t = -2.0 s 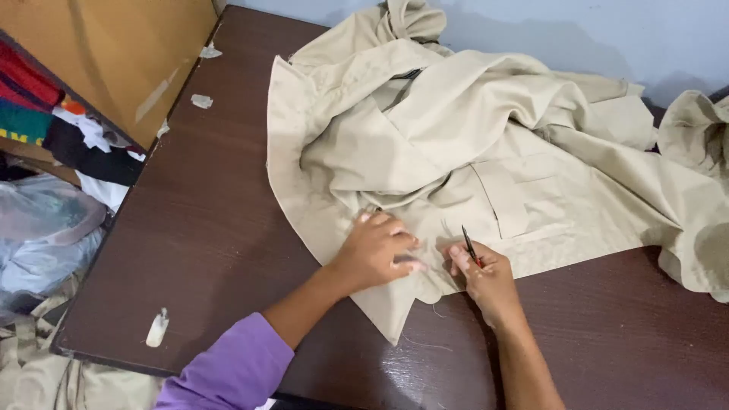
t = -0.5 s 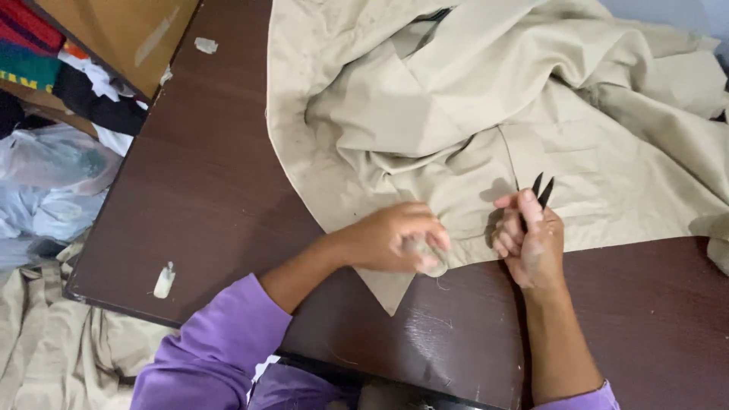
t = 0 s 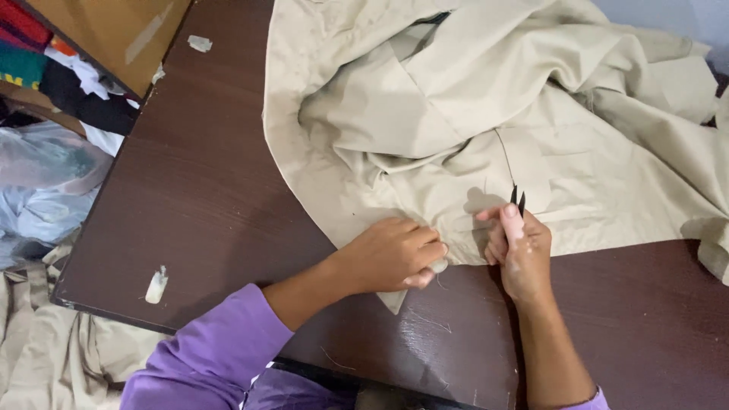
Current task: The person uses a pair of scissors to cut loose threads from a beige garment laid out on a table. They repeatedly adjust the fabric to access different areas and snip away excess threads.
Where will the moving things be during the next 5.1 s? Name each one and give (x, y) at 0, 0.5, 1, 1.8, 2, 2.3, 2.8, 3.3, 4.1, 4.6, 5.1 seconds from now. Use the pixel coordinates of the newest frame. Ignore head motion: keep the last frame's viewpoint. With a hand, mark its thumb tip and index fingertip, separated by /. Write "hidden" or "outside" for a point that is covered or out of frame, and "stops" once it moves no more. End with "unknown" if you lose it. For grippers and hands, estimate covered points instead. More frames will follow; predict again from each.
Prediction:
black and red thread snips: (516, 212) (476, 229) (454, 253) (467, 252) (477, 256) (471, 276) (492, 260) (429, 271) (464, 269) (476, 240) (468, 232)
left hand: (429, 265)/(434, 252) (425, 248)/(428, 242) (421, 247)/(431, 245) (423, 220)/(431, 215) (440, 235)/(443, 233) (436, 224)/(442, 220) (442, 243)/(448, 242) (429, 221)/(442, 216) (426, 210)/(433, 206) (426, 207)/(433, 201) (435, 217)/(431, 217)
right hand: (511, 205)/(481, 215) (469, 230)/(459, 231) (447, 264)/(463, 257) (437, 253)/(461, 232) (464, 241)/(461, 238) (459, 275)/(453, 286) (479, 246)/(472, 239) (435, 277)/(419, 246) (453, 255)/(443, 257) (460, 240)/(468, 221) (460, 239)/(466, 227)

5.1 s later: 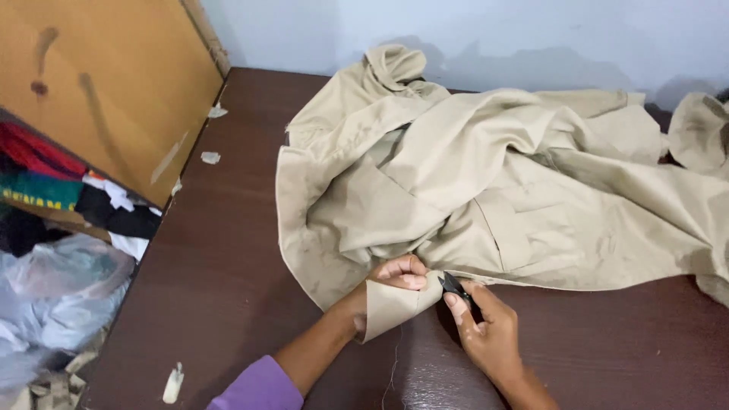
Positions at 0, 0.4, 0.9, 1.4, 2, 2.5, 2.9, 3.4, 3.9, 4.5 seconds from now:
beige collared shirt: (473, 188) (479, 187) (479, 191) (478, 187) (476, 186) (480, 212) (478, 203) (475, 202) (463, 194) (462, 195)
black and red thread snips: (458, 290) (468, 293) (498, 308) (423, 345) (500, 330) (712, 300) (651, 92) (543, 306) (537, 339) (501, 337)
left hand: (424, 280)/(422, 281) (426, 283)/(424, 282) (423, 287)/(422, 284) (422, 279)/(421, 275) (420, 280)/(417, 281) outside/(447, 368) (463, 345)/(486, 318) (452, 311)/(467, 288) (452, 307)/(462, 296) (453, 279)/(458, 268)
right hand: (451, 299)/(456, 285) (462, 298)/(461, 286) (467, 294)/(464, 295) (423, 340)/(419, 329) (503, 296)/(474, 310) (660, 285)/(687, 287) (601, 122)/(616, 82) (508, 301)/(507, 291) (511, 351)/(505, 356) (472, 336)/(473, 329)

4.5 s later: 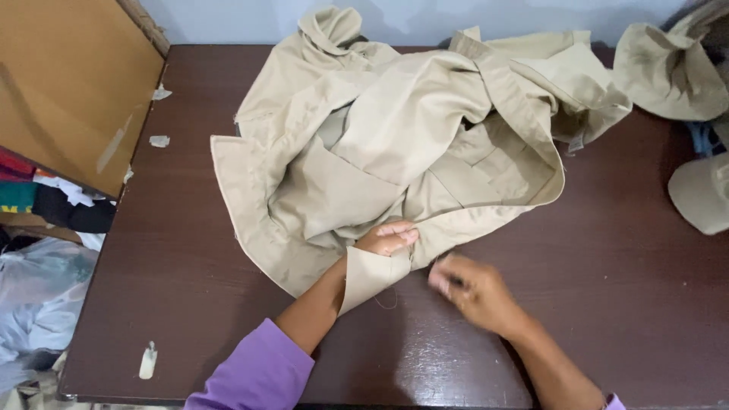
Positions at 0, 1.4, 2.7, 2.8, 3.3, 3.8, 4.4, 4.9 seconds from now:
black and red thread snips: (453, 281) (447, 256) (441, 266) (439, 284) (446, 256) (443, 265) (405, 318) (373, 345)
right hand: (428, 284)/(427, 278) (439, 261)/(448, 252) (427, 263)/(427, 272) (418, 289)/(426, 298) (443, 268)/(449, 247) (428, 274)/(432, 258) (398, 324)/(374, 305) (383, 336)/(359, 349)

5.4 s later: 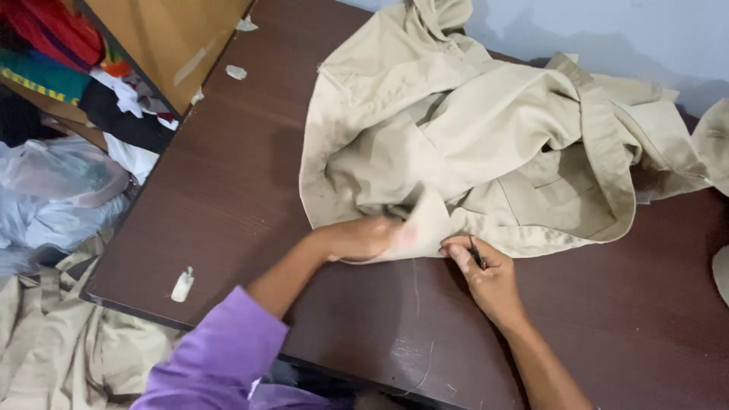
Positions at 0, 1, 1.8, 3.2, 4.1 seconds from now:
beige collared shirt: (481, 146) (498, 124) (497, 126) (490, 123) (454, 170)
black and red thread snips: (476, 254) (459, 241) (466, 233) (466, 270) (546, 244)
left hand: (407, 233)/(405, 238) (437, 197)/(445, 203) (434, 205)/(445, 203) (420, 186)/(425, 189) (502, 315)/(520, 296)
right hand: (446, 244)/(441, 239) (452, 252)/(461, 231) (463, 236)/(468, 234) (462, 272)/(450, 254) (525, 234)/(515, 246)

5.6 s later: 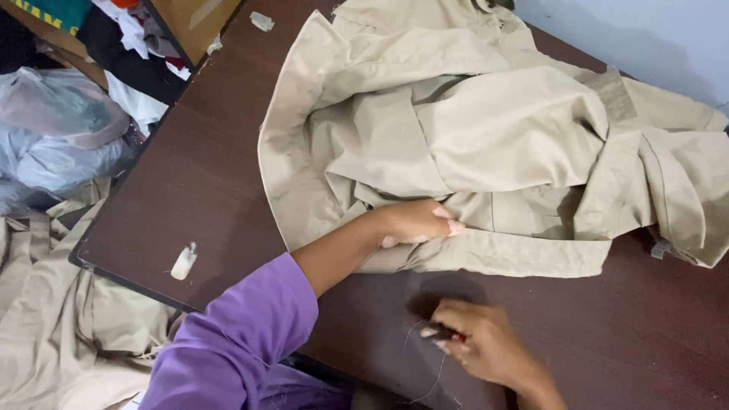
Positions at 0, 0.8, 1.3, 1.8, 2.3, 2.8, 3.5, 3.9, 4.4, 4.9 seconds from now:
beige collared shirt: (484, 154) (484, 153) (483, 155) (496, 140) (518, 140) (483, 168) (465, 169) (457, 165) (445, 161) (445, 160)
black and red thread snips: (444, 334) (462, 284) (459, 283) (596, 283) (635, 293) (656, 286) (697, 315) (499, 314) (494, 382) (456, 316)
left hand: (463, 229)/(457, 223) (462, 232)/(458, 230) (460, 232)/(456, 224) (429, 172)/(439, 168) (413, 150)/(415, 145) (320, 215)/(301, 207) (431, 293)/(429, 266) (451, 273)/(458, 271) (441, 261)/(458, 260) (434, 248)/(452, 244)
right hand: (449, 337)/(436, 325) (451, 288)/(469, 311) (450, 287)/(461, 296) (578, 258)/(573, 261) (641, 271)/(638, 247) (635, 262)/(648, 247) (694, 298)/(694, 285) (461, 302)/(462, 284) (471, 393)/(476, 393) (449, 306)/(441, 287)

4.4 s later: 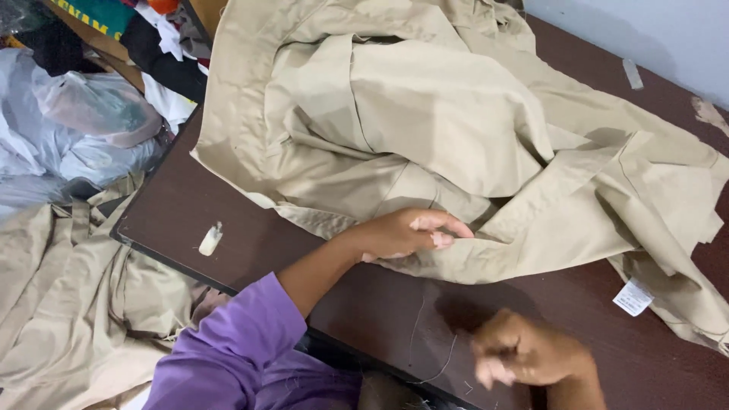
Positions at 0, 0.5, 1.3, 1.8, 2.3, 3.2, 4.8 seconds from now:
beige collared shirt: (456, 142) (457, 144) (461, 140) (461, 140) (455, 137) (456, 140) (468, 177)
black and red thread snips: (501, 353) (466, 294) (468, 269) (464, 269) (515, 278) (469, 290) hidden
left hand: (452, 237)/(468, 239) (446, 228)/(463, 225) (439, 215)/(456, 212) (442, 221)/(458, 218) (453, 239)/(464, 234) (456, 239)/(474, 242) (454, 360)/(439, 356)
right hand: (478, 361)/(484, 365) (459, 286)/(452, 265) (457, 280)/(470, 270) (456, 274)/(466, 269) (478, 265)/(484, 250) (455, 287)/(453, 256) unknown

